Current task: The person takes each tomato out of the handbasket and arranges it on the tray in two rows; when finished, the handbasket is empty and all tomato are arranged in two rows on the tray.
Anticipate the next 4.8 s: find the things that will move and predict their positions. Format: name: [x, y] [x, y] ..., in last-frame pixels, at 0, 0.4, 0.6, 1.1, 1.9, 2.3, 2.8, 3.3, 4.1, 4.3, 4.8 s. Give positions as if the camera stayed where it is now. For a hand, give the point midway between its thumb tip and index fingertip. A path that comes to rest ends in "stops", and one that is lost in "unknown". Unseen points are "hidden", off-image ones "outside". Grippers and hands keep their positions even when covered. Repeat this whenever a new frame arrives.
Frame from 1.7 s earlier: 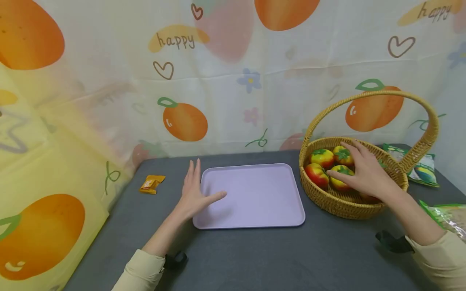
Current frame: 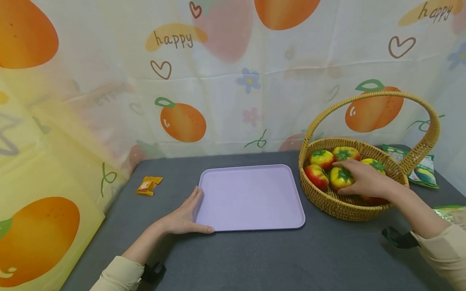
yellow-red tomato: [341, 179] [340, 171] [338, 170] [324, 170] [279, 175] [260, 176] [237, 177] [223, 177] [212, 174] stops
right hand: [329, 178] [329, 171] [327, 169] [312, 170] [269, 175] [250, 175] [229, 176] [215, 176] [205, 173] stops

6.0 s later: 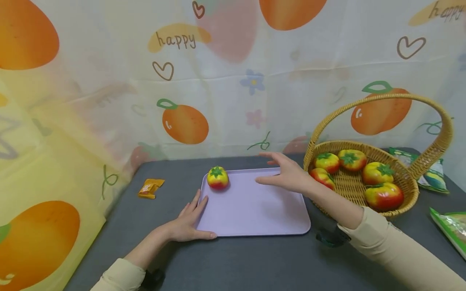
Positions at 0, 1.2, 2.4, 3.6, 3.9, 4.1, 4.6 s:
yellow-red tomato: [322, 179] [322, 179] [320, 180] [325, 172] [313, 175] [297, 179] [267, 176]
right hand: [252, 166] [320, 172] [316, 175] [324, 165] [310, 169] [294, 172] [261, 172]

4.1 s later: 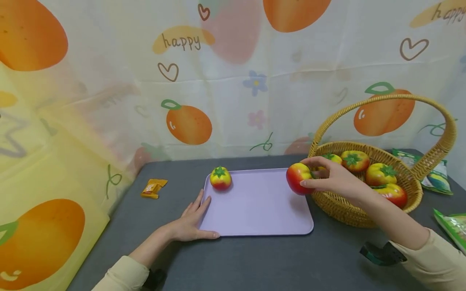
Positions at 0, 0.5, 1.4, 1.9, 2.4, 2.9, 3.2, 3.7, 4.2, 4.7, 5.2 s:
yellow-red tomato: [300, 179] [270, 177] [255, 174] [252, 173] stops
right hand: [297, 172] [264, 172] [249, 171] [244, 171] [242, 172] [240, 171] [240, 172] [239, 172] [245, 169] [264, 173] [308, 171]

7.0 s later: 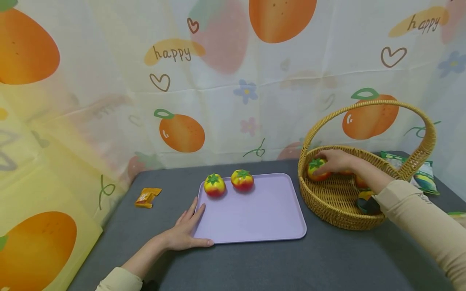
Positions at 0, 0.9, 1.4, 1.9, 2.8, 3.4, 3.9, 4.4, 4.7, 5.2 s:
yellow-red tomato: [318, 170] [322, 166] [325, 172] [318, 178] [271, 186] [269, 179] stops
right hand: [308, 166] [312, 164] [316, 169] [308, 176] [264, 181] [262, 174] [264, 174] [263, 173] [261, 171] [270, 179]

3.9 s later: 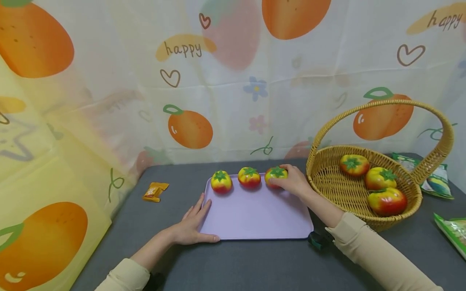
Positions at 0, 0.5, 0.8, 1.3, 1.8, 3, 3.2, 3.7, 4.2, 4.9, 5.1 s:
yellow-red tomato: [355, 166] [355, 166] [355, 166] [355, 166] [355, 166] [355, 166] [354, 164] [352, 163] [349, 164] [340, 166] [337, 170]
right hand: [271, 172] [270, 172] [269, 170] [278, 177] [318, 174] [341, 156] [343, 159] [341, 163] [337, 165] [328, 164] [326, 166]

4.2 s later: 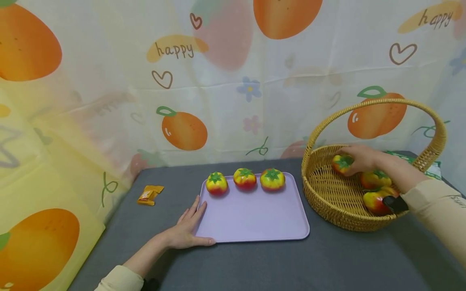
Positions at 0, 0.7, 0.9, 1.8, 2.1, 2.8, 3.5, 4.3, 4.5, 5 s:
yellow-red tomato: [344, 164] [333, 166] [330, 170] [288, 194] [275, 202] [246, 213] [223, 217] [217, 217] stops
right hand: [332, 164] [323, 164] [321, 166] [281, 190] [269, 198] [238, 210] [215, 213] [210, 212] stops

